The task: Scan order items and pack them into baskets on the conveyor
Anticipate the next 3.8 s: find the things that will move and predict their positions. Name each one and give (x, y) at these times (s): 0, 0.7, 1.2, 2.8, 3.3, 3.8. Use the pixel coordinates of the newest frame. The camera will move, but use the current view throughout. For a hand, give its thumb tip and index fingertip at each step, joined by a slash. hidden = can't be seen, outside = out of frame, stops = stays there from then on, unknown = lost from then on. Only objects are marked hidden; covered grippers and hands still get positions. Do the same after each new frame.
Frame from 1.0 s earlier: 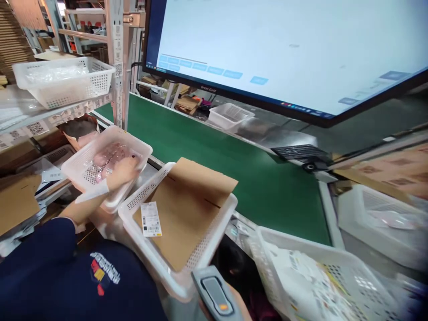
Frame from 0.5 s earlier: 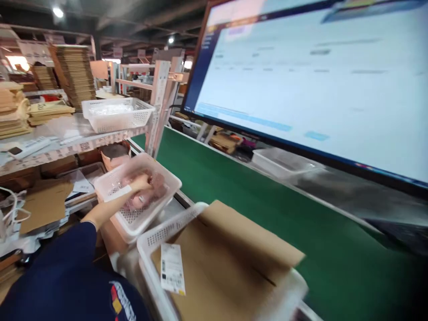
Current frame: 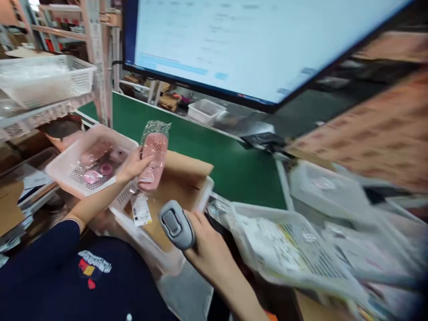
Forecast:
gray handheld barcode scanner: (176, 224) (192, 236) (203, 244) hidden hidden (219, 237)
long pink case in plastic wrap: (153, 159) (147, 196) stops
long pink case in plastic wrap: (96, 152) (107, 143) (113, 138) (168, 211) stops

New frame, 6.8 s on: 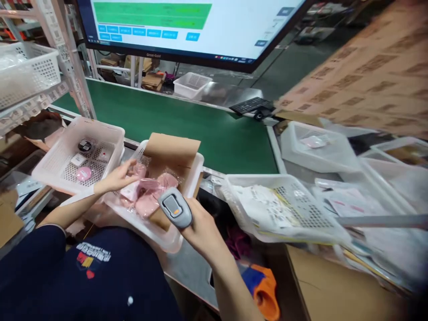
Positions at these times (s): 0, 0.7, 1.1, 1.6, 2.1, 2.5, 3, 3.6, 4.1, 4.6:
gray handheld barcode scanner: (175, 207) (177, 212) (163, 200) (191, 215) (176, 208) (160, 203) (174, 212) (171, 210) (178, 203) (203, 218)
round pink slotted item in wrap: (147, 184) (142, 202) stops
round pink compact in wrap: (84, 174) (90, 170) (141, 171) (148, 183) (148, 183) (148, 183) hidden hidden hidden hidden
small box with white label: (78, 160) (78, 160) (78, 160) (78, 160) (97, 154) (146, 179) (147, 189) (147, 189) (147, 189) hidden
small flat labeled packet: (103, 155) (103, 155) (103, 155) (103, 155) (103, 155) (103, 155) (103, 153) (101, 155) (143, 171) (152, 191)
left hand: (137, 177)/(138, 162) (90, 177)/(89, 165) (138, 180)/(144, 163) (106, 157)/(104, 150) (96, 162)/(94, 150) (144, 188)/(151, 172) (106, 161)/(110, 150) (101, 157)/(105, 153) (134, 181)/(137, 185) (111, 147)/(110, 138)
right hand: (179, 219)/(172, 205) (181, 220)/(172, 206) (171, 214)/(162, 194) (194, 224)/(186, 210) (180, 215)/(174, 206) (168, 216)/(160, 193) (178, 221)/(170, 203) (174, 220)/(168, 204) (173, 211)/(174, 203) (196, 225)/(195, 212)

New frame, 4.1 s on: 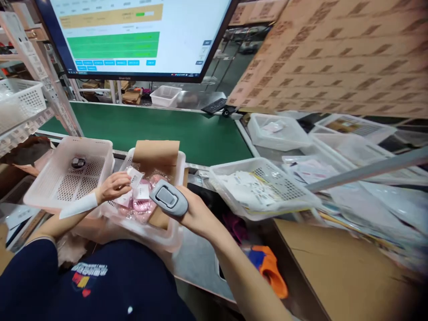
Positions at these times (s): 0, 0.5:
gray handheld barcode scanner: (169, 198) (193, 208)
small flat labeled packet: (134, 177) (146, 194)
left hand: (128, 187)/(131, 190) (101, 160)/(100, 152)
right hand: (166, 205)/(166, 199) (189, 216)/(186, 205)

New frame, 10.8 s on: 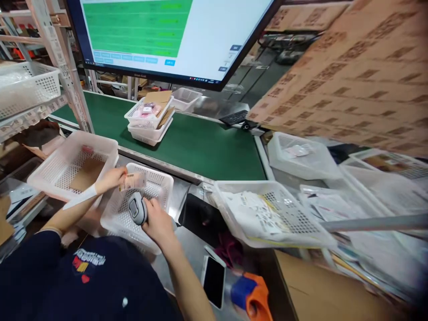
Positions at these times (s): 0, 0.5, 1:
gray handheld barcode scanner: (137, 208) (147, 229) (146, 207)
small clear bagged item: (134, 181) (134, 221) (134, 221)
left hand: (124, 176)/(126, 177) (97, 145)/(94, 139) (104, 148)/(103, 138)
right hand: (146, 221)/(143, 199) (159, 241)/(150, 231) (154, 218)/(146, 206)

